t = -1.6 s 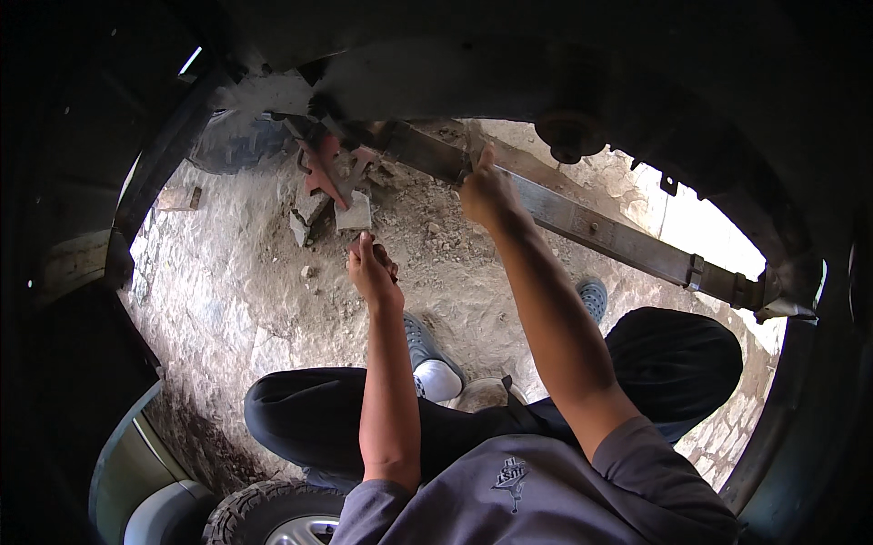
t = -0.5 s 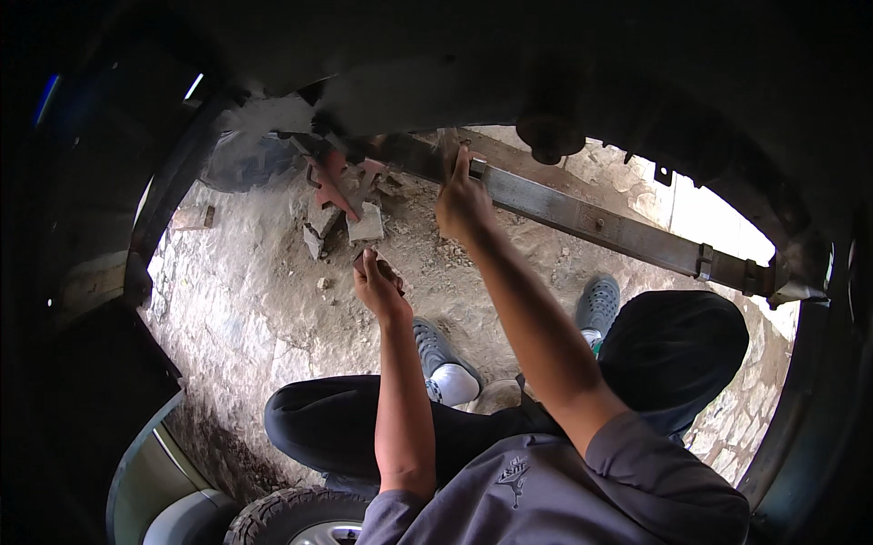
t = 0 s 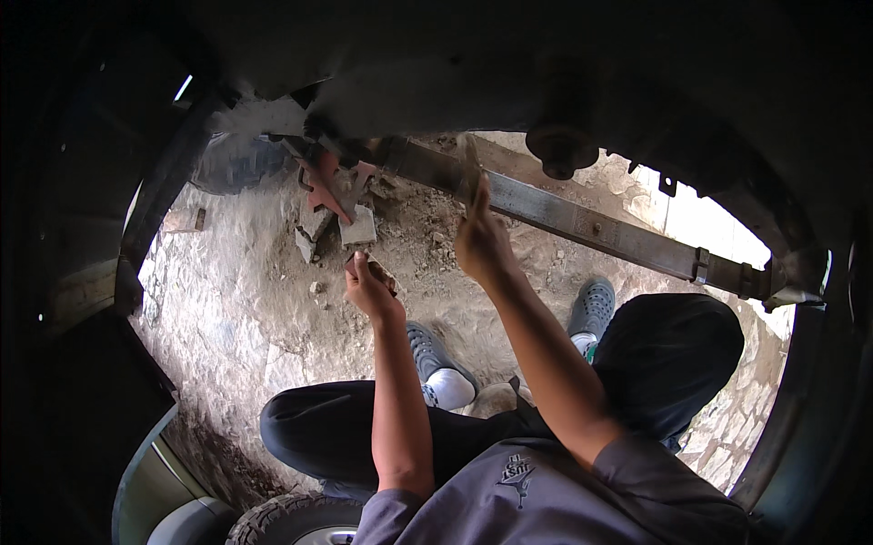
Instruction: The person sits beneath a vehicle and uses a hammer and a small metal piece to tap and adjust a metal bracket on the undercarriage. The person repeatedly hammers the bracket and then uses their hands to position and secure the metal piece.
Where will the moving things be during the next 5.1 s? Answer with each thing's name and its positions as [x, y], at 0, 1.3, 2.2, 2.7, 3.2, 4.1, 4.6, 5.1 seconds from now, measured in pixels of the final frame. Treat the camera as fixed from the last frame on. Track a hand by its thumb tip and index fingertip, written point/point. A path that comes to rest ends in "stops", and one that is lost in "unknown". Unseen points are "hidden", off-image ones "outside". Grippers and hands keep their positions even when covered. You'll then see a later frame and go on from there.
wooden-handled wire brush: [471, 172] [459, 156] [480, 184] [476, 177] [492, 162] [463, 209] [465, 247] [515, 204]
small brown piece of sandpaper: [353, 264] [372, 253] [378, 257] [380, 256] [385, 252] [376, 259] stops
left hand: [356, 251]/[365, 256] [378, 244]/[386, 251] [384, 246]/[392, 258] [387, 244]/[395, 255] [392, 240]/[399, 252] [382, 246]/[390, 256] stops
right hand: [462, 220]/[490, 179] [465, 191]/[485, 138] [491, 225]/[513, 180] [495, 228]/[510, 177] [498, 188]/[516, 149] [473, 258]/[497, 205] [477, 290]/[498, 239] [523, 238]/[540, 205]

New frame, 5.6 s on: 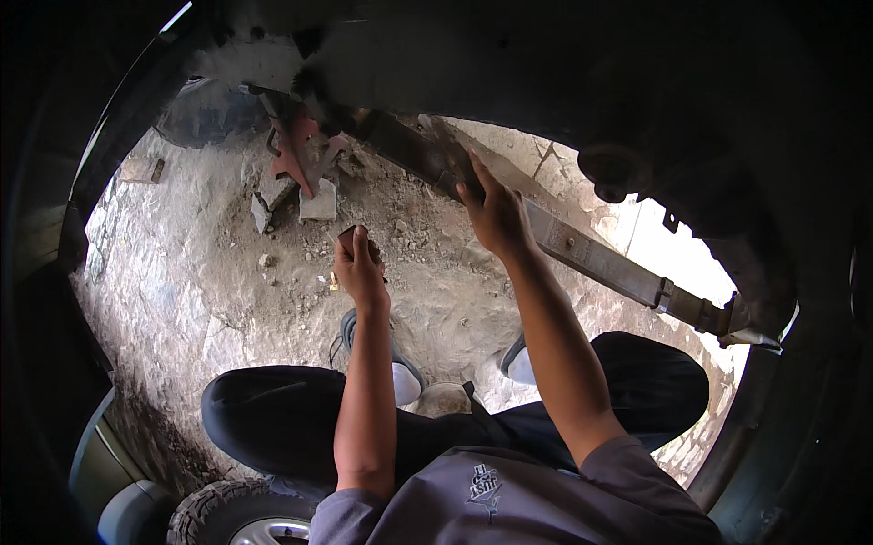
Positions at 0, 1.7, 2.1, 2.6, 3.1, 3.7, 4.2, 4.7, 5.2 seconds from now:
wooden-handled wire brush: [458, 162] [485, 258] [459, 329] [457, 320] stops
small brown piece of sandpaper: [349, 238] [385, 253] [424, 269] [455, 292] [443, 290] [465, 283] [461, 166] [448, 176] [450, 179]
left hand: [356, 228]/[364, 236] [376, 239]/[378, 252] [430, 263]/[431, 263] [456, 278]/[449, 268] [438, 289]/[434, 287] [459, 292]/[454, 285] [445, 217]/[444, 228] [437, 178]/[438, 204] [437, 177]/[438, 202]
right hand: [461, 186]/[476, 147] [479, 297]/[501, 263] [464, 325]/[472, 300] [467, 273]/[454, 267] [450, 275]/[435, 275] [473, 260]/[458, 252] [461, 169]/[461, 159] [448, 167]/[445, 156] [453, 175]/[445, 165]

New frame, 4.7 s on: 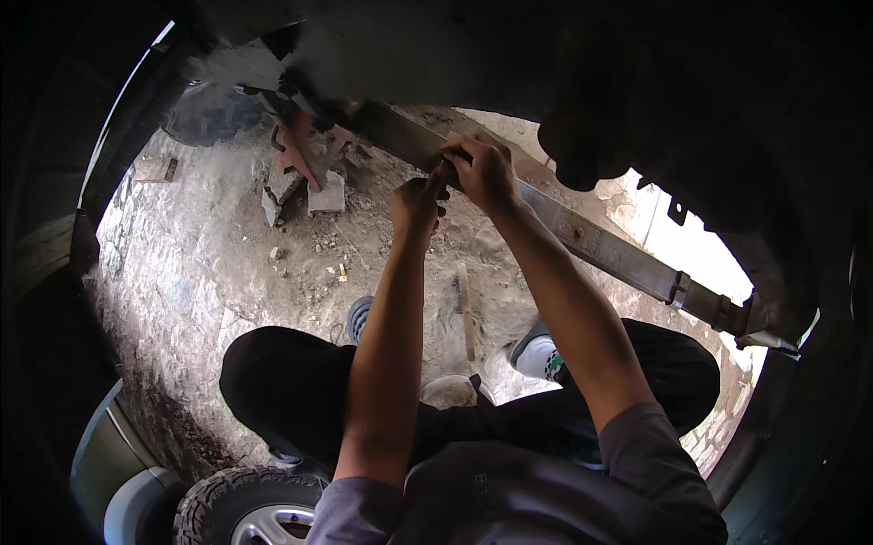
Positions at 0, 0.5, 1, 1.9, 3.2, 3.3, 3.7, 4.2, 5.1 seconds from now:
small brown piece of sandpaper: [452, 163] [453, 167] [460, 167] [455, 167] [452, 164] [459, 167] [462, 166] [474, 213] [488, 227]
left hand: [440, 166]/[443, 193] [441, 165]/[443, 191] [440, 167]/[440, 192] [445, 168]/[443, 194] [443, 166]/[442, 189] [442, 169]/[440, 193] [444, 171]/[441, 190] [460, 201]/[469, 215] [473, 207]/[478, 200]
right hand: [451, 154]/[448, 144] [456, 163]/[447, 152] [457, 167]/[449, 156] [456, 164]/[449, 154] [451, 157]/[447, 147] [457, 168]/[453, 158] [461, 164]/[455, 153] [482, 204]/[482, 199] [488, 205]/[490, 211]

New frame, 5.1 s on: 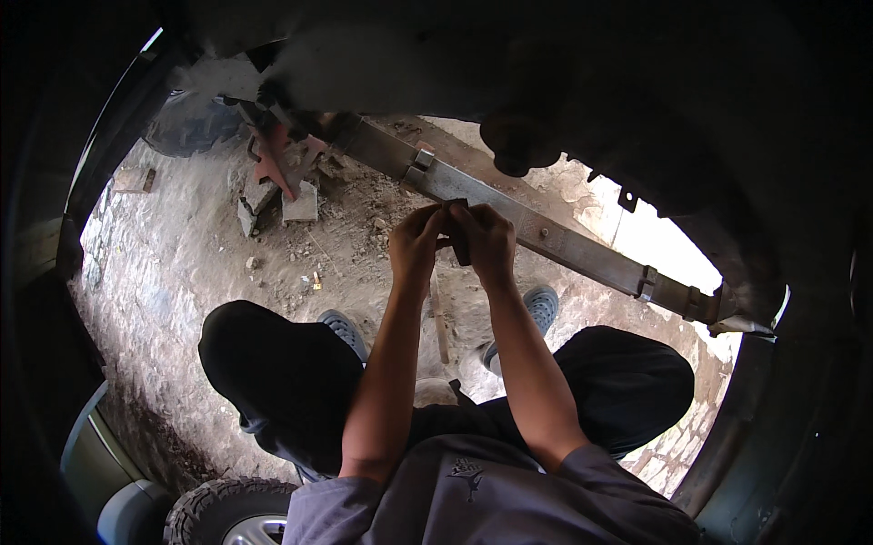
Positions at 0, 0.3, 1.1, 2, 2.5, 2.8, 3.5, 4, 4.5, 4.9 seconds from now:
small brown piece of sandpaper: [457, 230] [466, 239] [450, 218] [440, 234] [434, 254] [438, 245] [424, 240] [428, 242] [456, 189] [438, 170]
left hand: [442, 211]/[446, 205] [451, 222]/[453, 211] [443, 231]/[436, 225] [431, 254]/[419, 242] [419, 242]/[427, 239] [425, 242]/[424, 229] [414, 236]/[413, 231] [418, 235]/[418, 231] [412, 180]/[413, 193] [411, 174]/[411, 182]
right hand: [456, 209]/[459, 215] [464, 216]/[465, 228] [458, 207]/[445, 202] [440, 232]/[440, 223] [440, 246]/[431, 238] [443, 244]/[434, 232] [429, 240]/[426, 234] [434, 241]/[428, 236] [440, 183]/[444, 177] [430, 169]/[432, 159]

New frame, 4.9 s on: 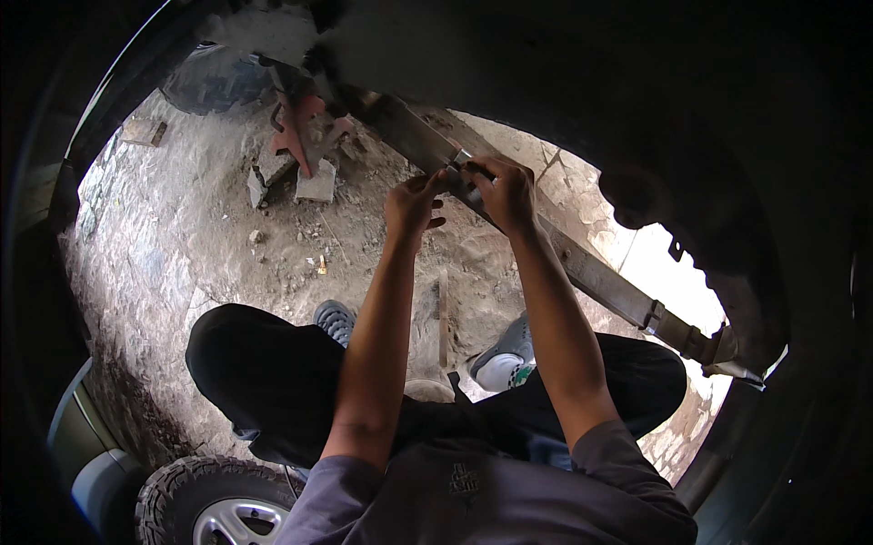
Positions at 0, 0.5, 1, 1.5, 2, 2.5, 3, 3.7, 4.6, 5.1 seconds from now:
small brown piece of sandpaper: [473, 172] [474, 173] [464, 159] [465, 157] [456, 145] [453, 144] [470, 156] [474, 170] [454, 150] [455, 149]
right hand: [466, 169]/[469, 159] [466, 169]/[466, 161] [462, 164]/[460, 150] [453, 163]/[456, 152] [444, 153]/[448, 143] [443, 150]/[445, 139] [457, 158]/[462, 149] [463, 171]/[469, 158] [447, 150]/[453, 140] [446, 155]/[452, 144]

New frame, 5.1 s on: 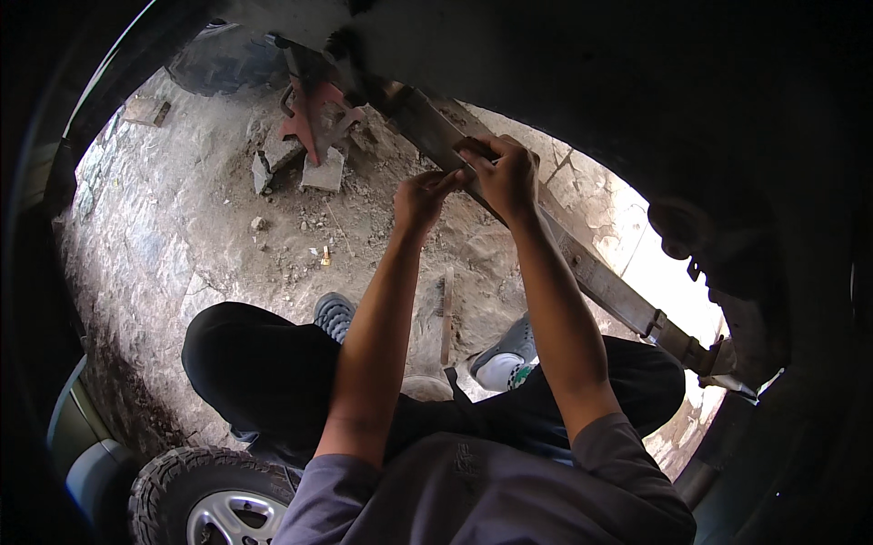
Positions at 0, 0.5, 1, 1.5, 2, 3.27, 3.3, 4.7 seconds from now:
small brown piece of sandpaper: [472, 149] [494, 170] [471, 152] [491, 172] [471, 147] [470, 156] [465, 152] [486, 170]
right hand: [463, 154]/[470, 143] [486, 170]/[491, 161] [462, 155]/[469, 146] [483, 169]/[488, 160] [465, 149]/[470, 139] [468, 160]/[472, 151] [464, 154]/[467, 146] [482, 174]/[483, 162]

